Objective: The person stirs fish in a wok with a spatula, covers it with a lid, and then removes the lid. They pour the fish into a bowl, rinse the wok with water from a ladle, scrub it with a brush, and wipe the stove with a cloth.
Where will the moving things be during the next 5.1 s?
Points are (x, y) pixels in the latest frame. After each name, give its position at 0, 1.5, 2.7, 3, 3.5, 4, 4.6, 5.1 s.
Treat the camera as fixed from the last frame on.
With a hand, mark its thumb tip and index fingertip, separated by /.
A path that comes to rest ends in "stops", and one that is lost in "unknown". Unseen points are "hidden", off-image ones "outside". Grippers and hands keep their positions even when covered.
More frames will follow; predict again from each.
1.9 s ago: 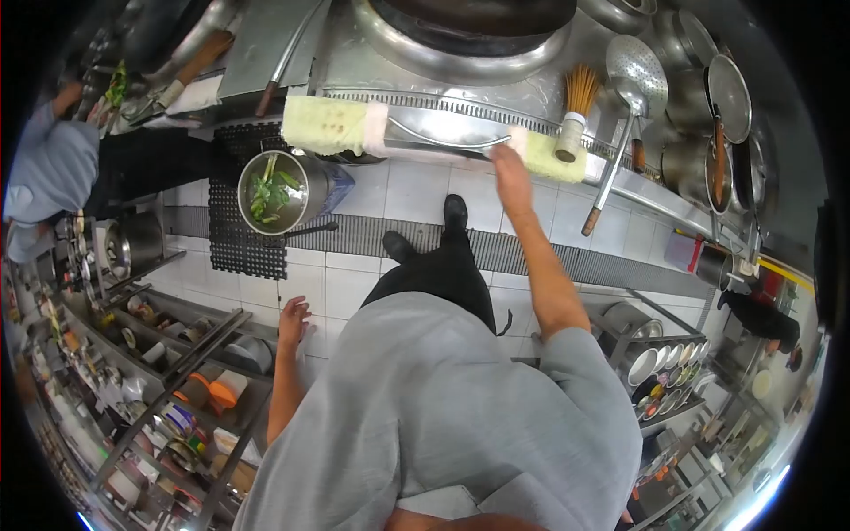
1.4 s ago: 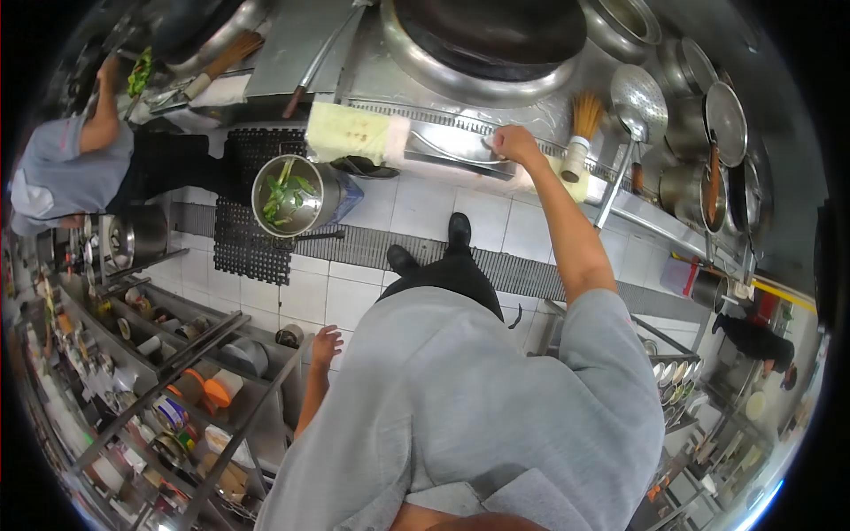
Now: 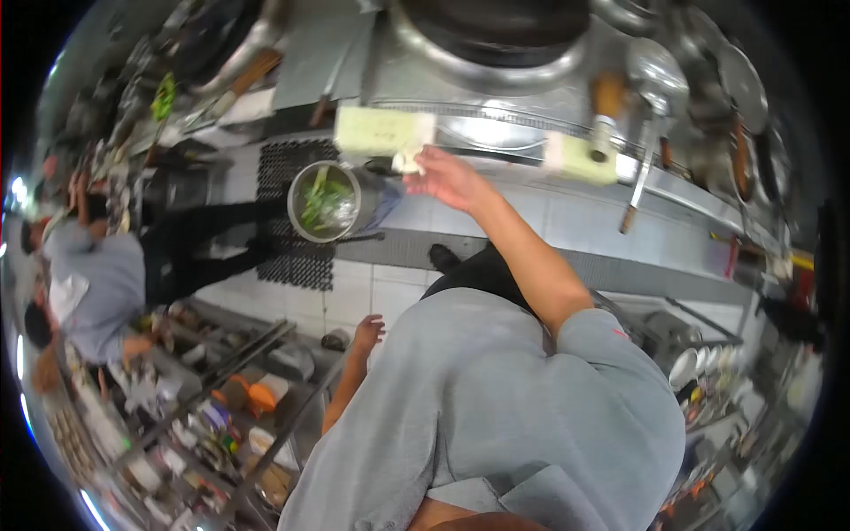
long-handled steel ladle: (645, 157) (663, 131) (661, 130) (660, 132) (658, 127) (653, 125) (653, 121) (633, 131)
small pale sponge: (406, 162) hidden hidden hidden (697, 213) hidden hidden hidden
left hand: (379, 322)/(380, 314) (638, 171)/(631, 181) (639, 174)/(633, 181) (639, 176)/(632, 183) (637, 169)/(631, 176) (633, 165)/(627, 172) (636, 158)/(630, 165) (606, 185)/(601, 188)
right hand: (422, 155)/(414, 156) (635, 178)/(635, 173) (647, 186)/(662, 169) (688, 196)/(699, 188) (693, 210)/(693, 213) (646, 193)/(648, 197) (645, 176)/(646, 168) (700, 209)/(702, 207)

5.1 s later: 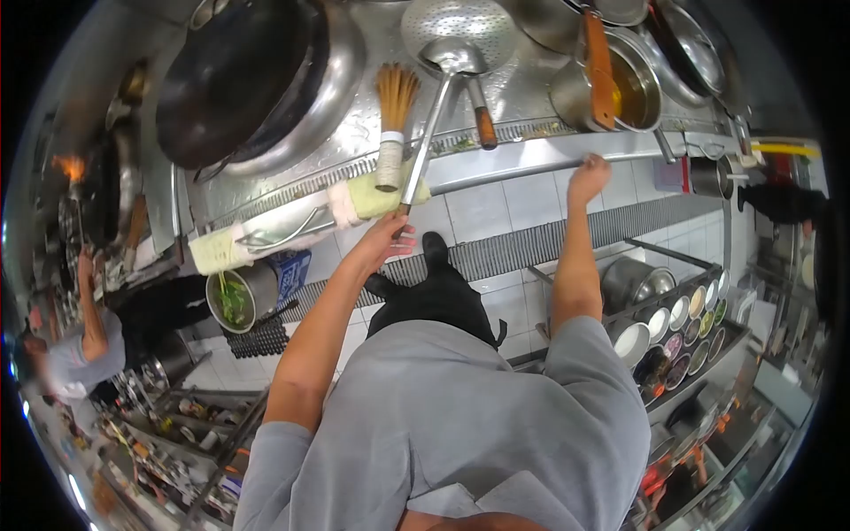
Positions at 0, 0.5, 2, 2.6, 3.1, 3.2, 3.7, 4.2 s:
long-handled steel ladle: (430, 126) (431, 122) (431, 122) (431, 122) (431, 122) (431, 122) (431, 122) (456, 60)
small pale sponge: hidden hidden (224, 336) (32, 188) (103, 86) hidden hidden hidden
left hand: (404, 217)/(409, 217) (347, 307)/(344, 301) (348, 401)/(345, 396) (320, 397)/(318, 394) (301, 382)/(300, 378) (300, 379)/(300, 375) (313, 352)/(314, 346) (299, 334)/(299, 327)
right hand: (585, 161)/(587, 157) (444, 194)/(442, 192) (232, 324)/(227, 303) (46, 168)/(40, 153) (124, 139)/(129, 101) (165, 218)/(149, 198) (390, 231)/(392, 225) (424, 121)/(421, 122)

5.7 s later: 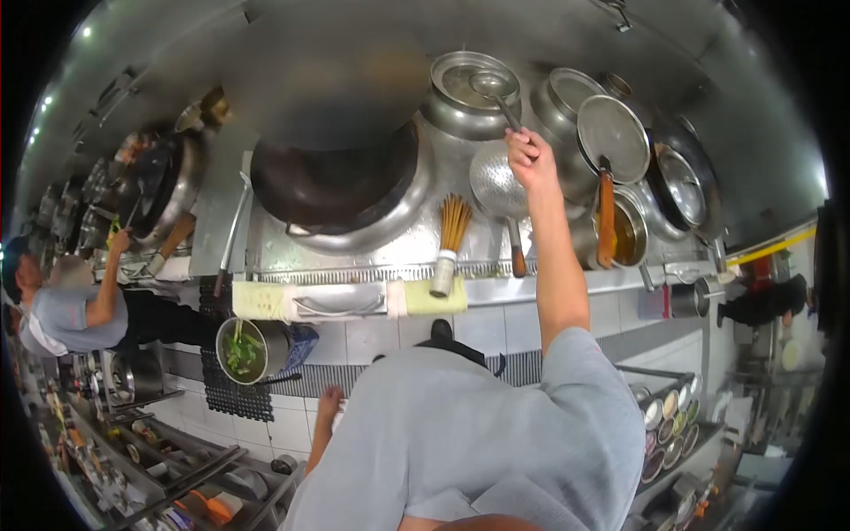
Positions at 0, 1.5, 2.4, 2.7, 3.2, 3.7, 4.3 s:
long-handled steel ladle: (509, 115) (502, 222) (437, 226) (427, 258) (433, 277) (435, 267) (414, 262)
bamboo wok brush: (450, 243) (450, 243) (465, 239) (518, 251) (480, 229) (494, 239) (505, 217)
perforated steel skimmer: (501, 183) (510, 181) (522, 177) stops
left hand: (338, 386)/(339, 386) (509, 256)/(510, 262) (436, 284)/(429, 278) (413, 312)/(406, 311) (400, 315)/(414, 321) (413, 322)/(413, 319) (357, 311)/(375, 288)
right hand: (523, 129)/(519, 134) (505, 255)/(521, 239) (466, 273)/(475, 265) (529, 286)/(523, 276) (501, 253)/(506, 229) (502, 264)/(511, 258) (523, 259)/(531, 235)

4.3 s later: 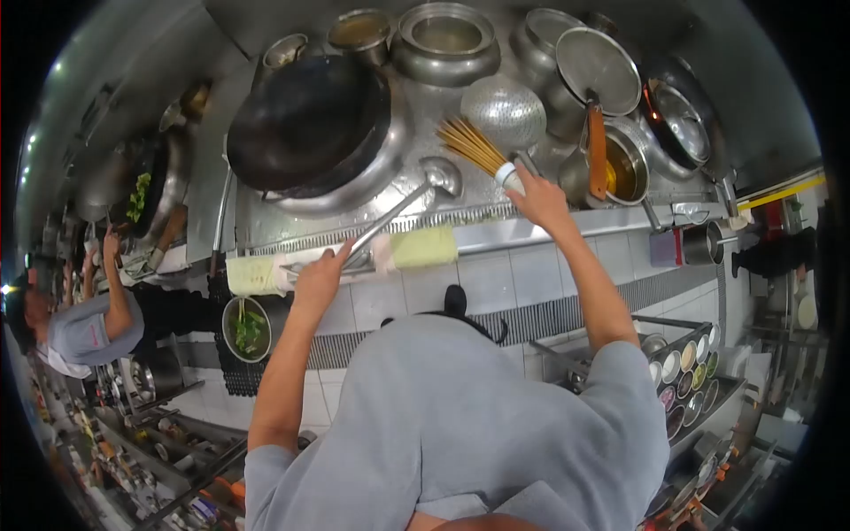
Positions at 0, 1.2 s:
bamboo wok brush: (487, 157) (499, 198)
left hand: (335, 268)/(350, 241) (372, 281)/(370, 254)
right hand: (508, 196)/(514, 170) (507, 246)/(520, 229)

